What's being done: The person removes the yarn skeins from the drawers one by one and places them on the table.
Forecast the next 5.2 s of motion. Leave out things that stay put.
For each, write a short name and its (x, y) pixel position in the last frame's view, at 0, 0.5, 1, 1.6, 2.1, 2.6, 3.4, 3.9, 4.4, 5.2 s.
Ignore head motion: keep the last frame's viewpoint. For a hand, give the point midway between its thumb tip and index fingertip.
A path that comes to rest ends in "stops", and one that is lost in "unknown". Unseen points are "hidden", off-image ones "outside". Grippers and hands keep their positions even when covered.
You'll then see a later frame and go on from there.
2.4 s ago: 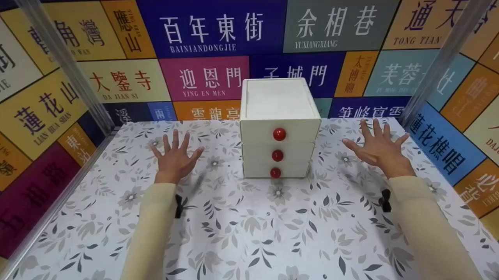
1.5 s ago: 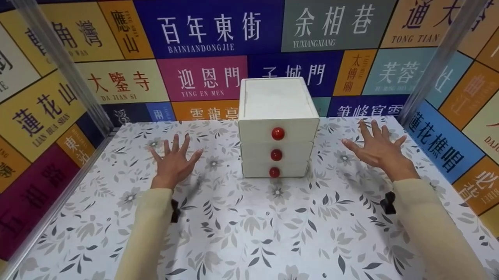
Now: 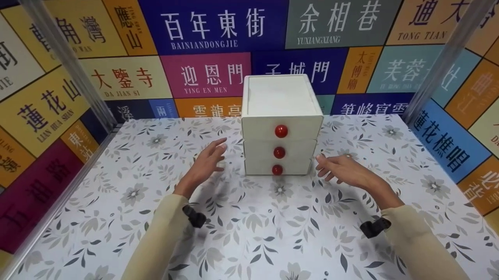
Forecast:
left hand: (232, 138) (240, 125) (243, 99) (253, 95) (256, 98) stops
right hand: (322, 160) (307, 165) (293, 168) (282, 170) (278, 167) (280, 168) (284, 170) (289, 154) (285, 131) (284, 129)

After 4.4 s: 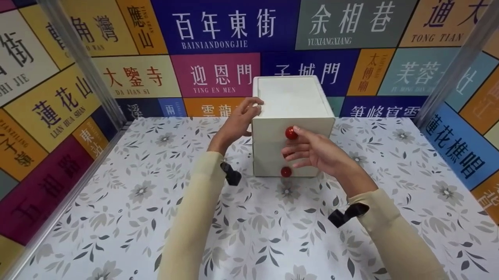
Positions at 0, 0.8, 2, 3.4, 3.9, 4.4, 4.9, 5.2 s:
white drawer with red knob: (292, 130) (291, 130) (293, 138) (299, 155) (300, 161) stops
right hand: (294, 133) (293, 130) (294, 146) (301, 182) (303, 194) (302, 204) (312, 207) (311, 190)

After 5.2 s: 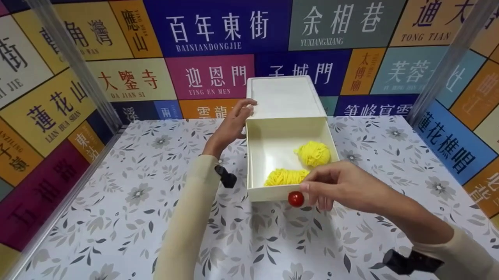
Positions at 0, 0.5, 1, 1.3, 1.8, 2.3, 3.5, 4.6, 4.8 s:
oblong yellow yarn skein: (287, 178) (287, 178) (287, 178) (288, 179) (290, 176) (296, 158) (351, 125) (359, 141) (358, 147)
right hand: (306, 187) (287, 165) (284, 168) (283, 176) (285, 173) (294, 150) (350, 113) (363, 130) (364, 136)

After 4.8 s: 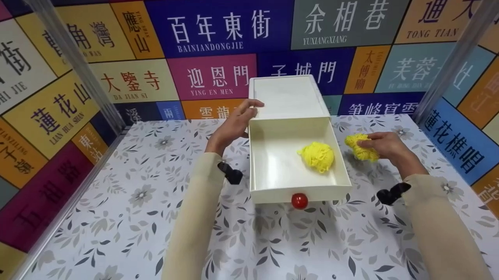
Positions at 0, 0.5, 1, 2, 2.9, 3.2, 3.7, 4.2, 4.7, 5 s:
oblong yellow yarn skein: (363, 147) (358, 158) stops
round yellow yarn skein: (317, 156) (317, 156) (317, 156) (317, 156) (317, 156) (317, 156) (317, 156) (317, 156) (316, 169) (315, 170)
right hand: (368, 136) (365, 145) (367, 142) (369, 112) (336, 105) (322, 116) (312, 139) (309, 151) (313, 166) (313, 171)

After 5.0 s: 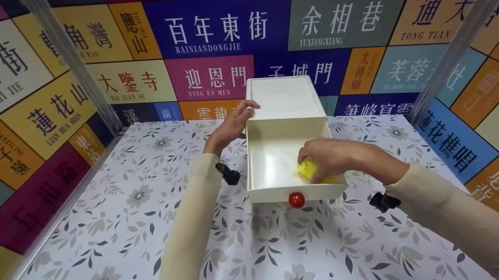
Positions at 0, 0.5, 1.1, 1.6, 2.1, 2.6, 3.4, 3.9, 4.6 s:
round yellow yarn skein: (312, 170) (308, 159) (312, 144) (323, 127) (343, 121) (364, 123) (392, 138) (391, 148) (388, 160)
right hand: (310, 170) (307, 159) (313, 144) (322, 123) (345, 114) (367, 116) (395, 130) (398, 143) (399, 149)

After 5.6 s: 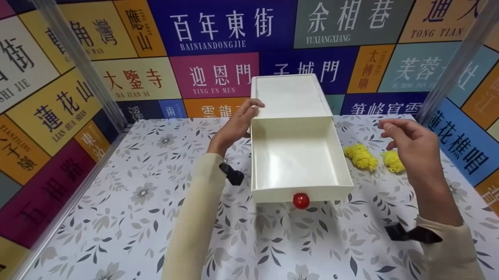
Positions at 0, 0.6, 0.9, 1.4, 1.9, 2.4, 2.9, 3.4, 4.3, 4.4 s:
white drawer with red knob: (300, 163) (300, 163) (300, 163) (300, 163) (299, 163) (298, 158) (297, 152) (296, 146) (292, 135) (291, 133)
right hand: (386, 120) (357, 157) (333, 194) (309, 215) (302, 206) (297, 194) (296, 178) (294, 164) (292, 140) (291, 138)

